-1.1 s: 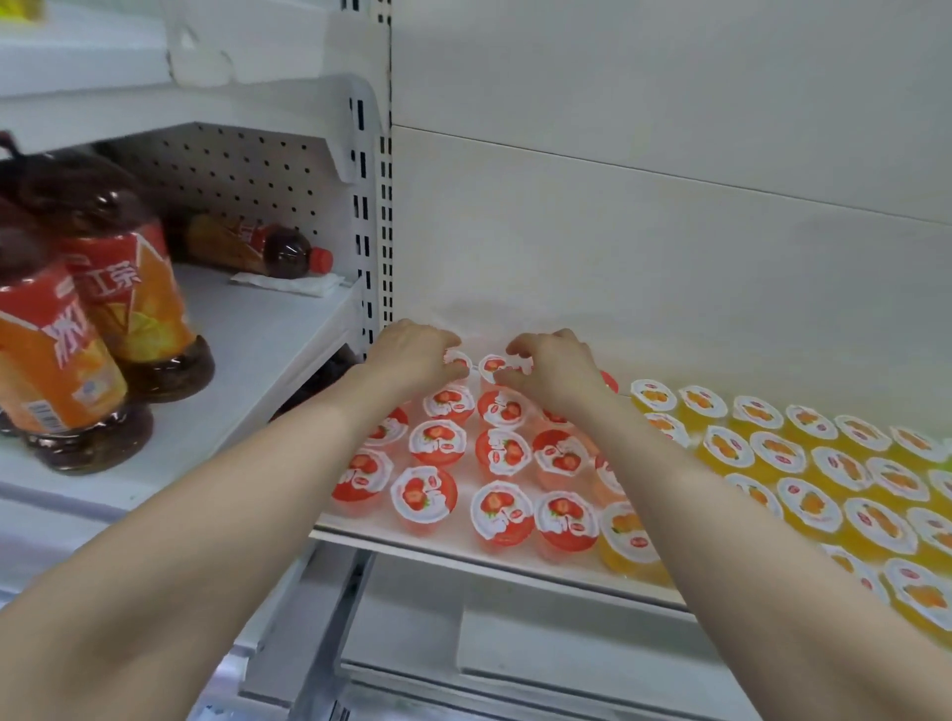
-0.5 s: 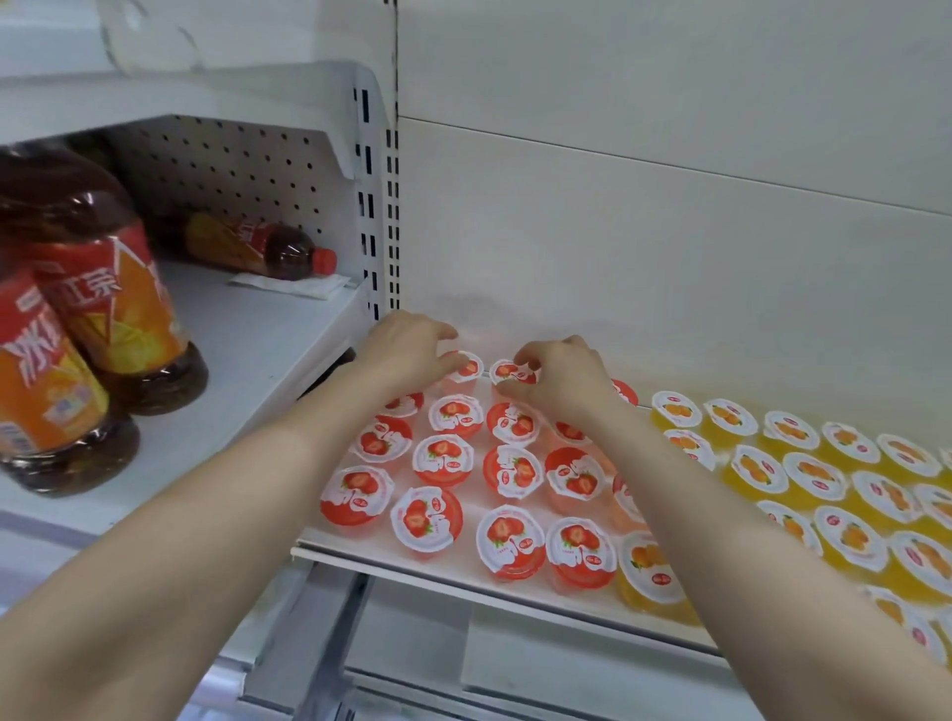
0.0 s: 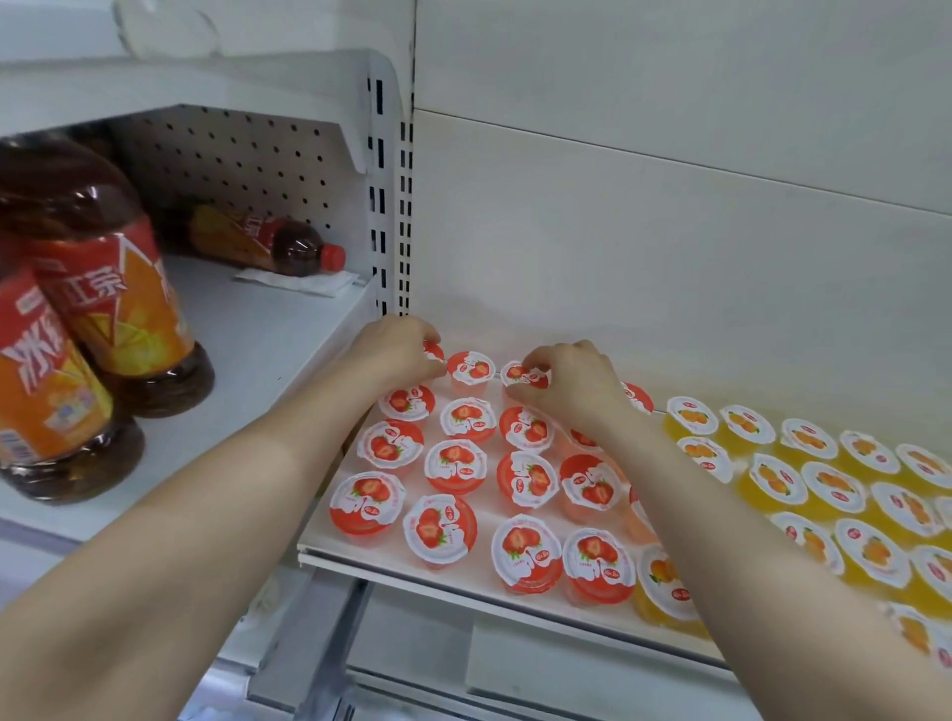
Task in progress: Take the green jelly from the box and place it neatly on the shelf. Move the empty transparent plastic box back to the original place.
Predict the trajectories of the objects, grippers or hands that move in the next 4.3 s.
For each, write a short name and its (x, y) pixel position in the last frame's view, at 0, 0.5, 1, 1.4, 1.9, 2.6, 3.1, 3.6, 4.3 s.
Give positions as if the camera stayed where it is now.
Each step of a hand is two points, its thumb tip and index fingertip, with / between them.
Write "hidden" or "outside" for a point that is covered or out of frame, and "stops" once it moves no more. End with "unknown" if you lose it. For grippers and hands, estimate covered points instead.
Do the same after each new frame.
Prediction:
left hand: (447, 365)/(438, 335) (430, 401)/(421, 372) (426, 402)/(427, 368) (422, 396)/(431, 368) (456, 426)/(465, 410) (492, 481)/(466, 438) (442, 478)/(433, 434) (317, 666)/(340, 553) outside
right hand: (510, 379)/(524, 366) (468, 426)/(468, 403) (465, 428)/(461, 402) (522, 400)/(522, 383) (513, 430)/(524, 407) (494, 488)/(516, 454) (507, 479)/(519, 426) (466, 673)/(493, 556) outside

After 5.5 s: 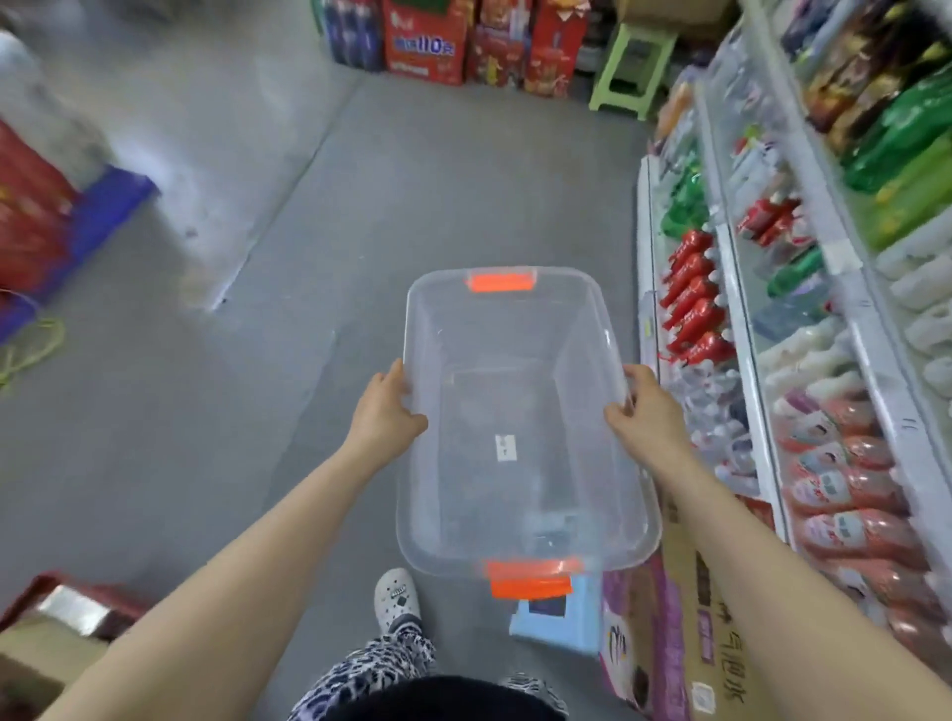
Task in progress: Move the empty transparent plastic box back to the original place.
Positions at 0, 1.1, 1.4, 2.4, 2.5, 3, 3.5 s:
transparent plastic box with orange latches: (518, 422) (201, 124) (128, 55) outside outside outside outside
left hand: (418, 417)/(413, 385) (73, 54)/(48, 33) outside outside outside outside outside
right hand: (611, 408)/(621, 373) (204, 24)/(205, 13) outside outside outside outside outside

